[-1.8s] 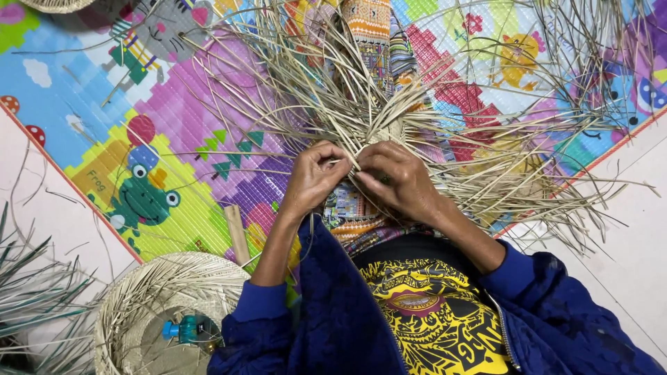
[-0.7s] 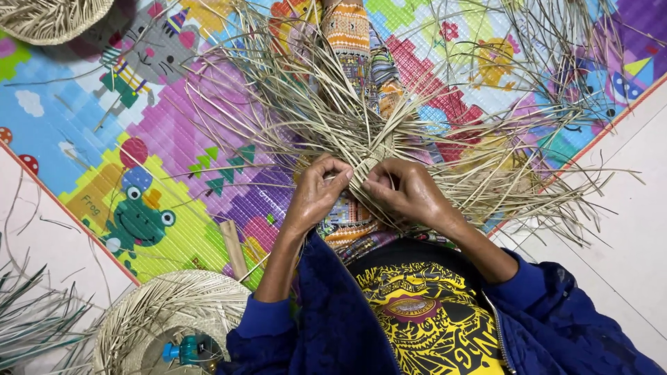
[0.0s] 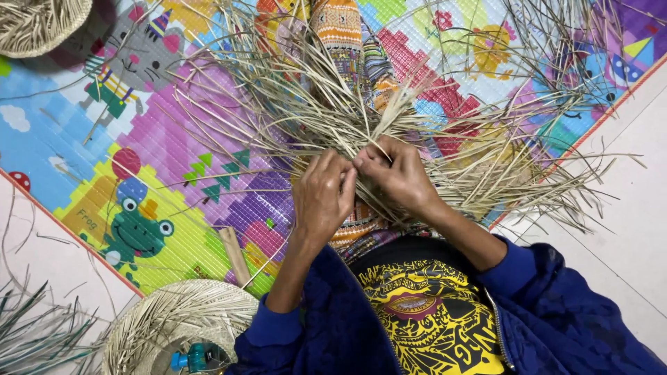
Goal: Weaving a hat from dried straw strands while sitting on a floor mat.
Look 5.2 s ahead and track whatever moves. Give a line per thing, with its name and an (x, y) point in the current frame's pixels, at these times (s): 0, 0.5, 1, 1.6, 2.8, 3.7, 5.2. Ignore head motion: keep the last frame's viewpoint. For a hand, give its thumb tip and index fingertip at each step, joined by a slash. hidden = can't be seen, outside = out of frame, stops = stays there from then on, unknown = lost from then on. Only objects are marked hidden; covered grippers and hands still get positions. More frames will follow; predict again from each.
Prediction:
left hand: (349, 168)/(349, 169) (342, 164)/(344, 165) (347, 163)/(347, 165) (345, 161)/(344, 164) (346, 159)/(347, 156) (340, 156)/(340, 156) (343, 161)/(341, 165)
right hand: (360, 169)/(362, 170) (356, 158)/(357, 146) (360, 175)/(364, 168) (367, 180)/(369, 168) (351, 158)/(352, 145) (354, 170)/(358, 162) (348, 140)/(362, 137)

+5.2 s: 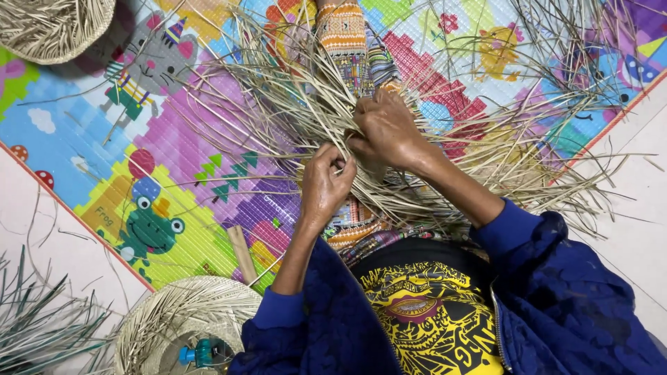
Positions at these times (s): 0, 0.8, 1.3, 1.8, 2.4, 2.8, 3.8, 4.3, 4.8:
left hand: (349, 163)/(347, 166) (347, 157)/(345, 160) (354, 161)/(349, 167) (358, 161)/(356, 163) (355, 156)/(346, 157) (352, 154)/(345, 156) (360, 150)/(352, 154) (345, 148)/(346, 150) (349, 151)/(346, 152)
right hand: (354, 142)/(368, 138) (374, 182)/(375, 178) (378, 179)/(382, 176) (366, 166)/(369, 165) (371, 154)/(380, 144) (363, 151)/(372, 144) (368, 167)/(368, 155) (527, 164)/(526, 132) (511, 153)/(513, 138)

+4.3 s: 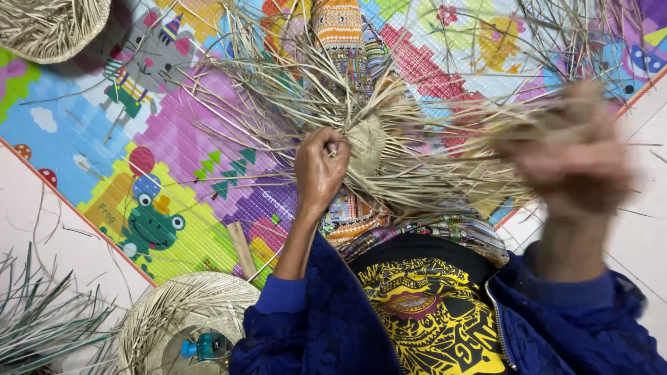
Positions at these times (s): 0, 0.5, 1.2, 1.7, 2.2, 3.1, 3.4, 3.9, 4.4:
left hand: (340, 144)/(341, 145) (344, 146)/(341, 147) (349, 146)/(347, 138) (228, 107)/(227, 114) (324, 164)/(322, 162) (325, 167)/(326, 161) (330, 157)/(331, 156) (325, 159)/(321, 151) (326, 157)/(334, 157)
right hand: (524, 156)/(522, 123) (508, 146)/(509, 130) (346, 194)/(372, 162) (365, 184)/(375, 182) (365, 183)/(376, 182) (361, 181)/(376, 182) (370, 189)/(381, 188) (359, 195)/(357, 162) (352, 194)/(344, 174)

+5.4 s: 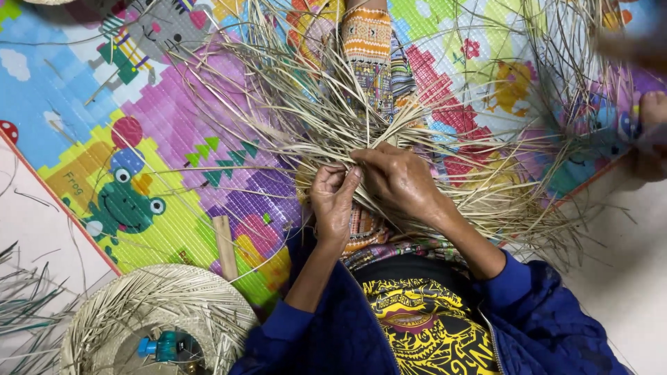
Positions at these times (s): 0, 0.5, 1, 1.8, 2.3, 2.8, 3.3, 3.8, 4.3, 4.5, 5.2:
left hand: (360, 167)/(348, 165) (359, 170)/(350, 165) (350, 154)/(349, 161) (349, 160)/(349, 157) (303, 135)/(308, 133) (82, 232)/(60, 240) (322, 153)/(314, 153) (347, 153)/(331, 166) (357, 156)/(354, 157) (352, 160)/(351, 160) (345, 169)/(342, 174)
right hand: (370, 163)/(354, 155) (364, 159)/(365, 157) (361, 162)/(362, 153) (360, 158)/(362, 153) (359, 164)/(359, 156) (360, 162)/(350, 155) (369, 169)/(356, 146) (386, 150)/(374, 135) (353, 140)/(358, 138) (352, 144)/(360, 142) (370, 192)/(378, 183)

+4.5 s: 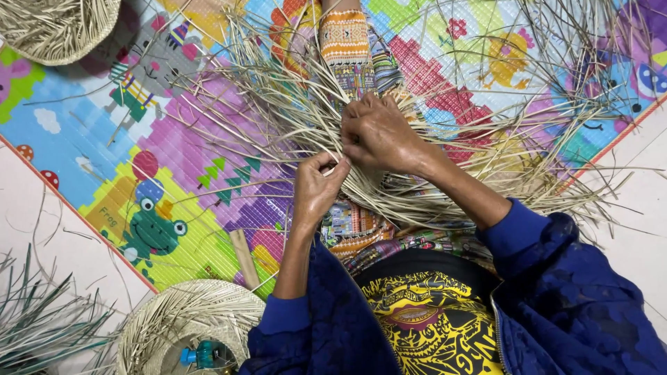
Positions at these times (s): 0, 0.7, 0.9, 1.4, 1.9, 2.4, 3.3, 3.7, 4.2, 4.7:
partly woven straw hat with long loose strands: (366, 165) (367, 169) (366, 172) (365, 171) (365, 174) (363, 176) (365, 179) (365, 176) (371, 177) (371, 174)
left hand: (347, 166)/(346, 165) (341, 176)/(340, 180) (342, 180)/(341, 187) (333, 181)/(334, 189) (334, 192)/(338, 195) (337, 199)/(343, 196) (341, 192)/(346, 191) (346, 190)/(349, 191) (346, 189)/(348, 190) (352, 189)/(352, 189)
right hand: (346, 150)/(355, 146) (365, 196)/(374, 185) (370, 215)/(380, 208) (449, 233)/(445, 233) (365, 192)/(360, 188) (332, 183)/(331, 179) (356, 199)/(356, 193) (365, 212)/(367, 205) (374, 205)/(379, 203) (351, 186)/(352, 188)

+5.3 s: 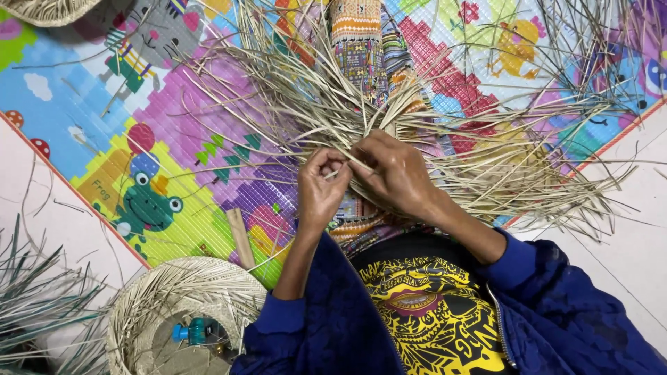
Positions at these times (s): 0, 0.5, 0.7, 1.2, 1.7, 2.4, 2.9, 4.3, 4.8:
left hand: (347, 163)/(346, 159) (350, 164)/(349, 165) (353, 168)/(351, 170) (351, 166)/(351, 170) (355, 168)/(356, 170) (349, 159)/(350, 157) (352, 155)/(354, 158) (357, 158)/(356, 157) (353, 154)/(352, 149)
right hand: (357, 163)/(358, 152) (361, 188)/(360, 178) (373, 182)/(372, 170) (376, 172)/(379, 166) (367, 168)/(370, 167) (361, 161)/(364, 152) (375, 181)/(378, 172) (353, 141)/(367, 141) (380, 179)/(377, 170)

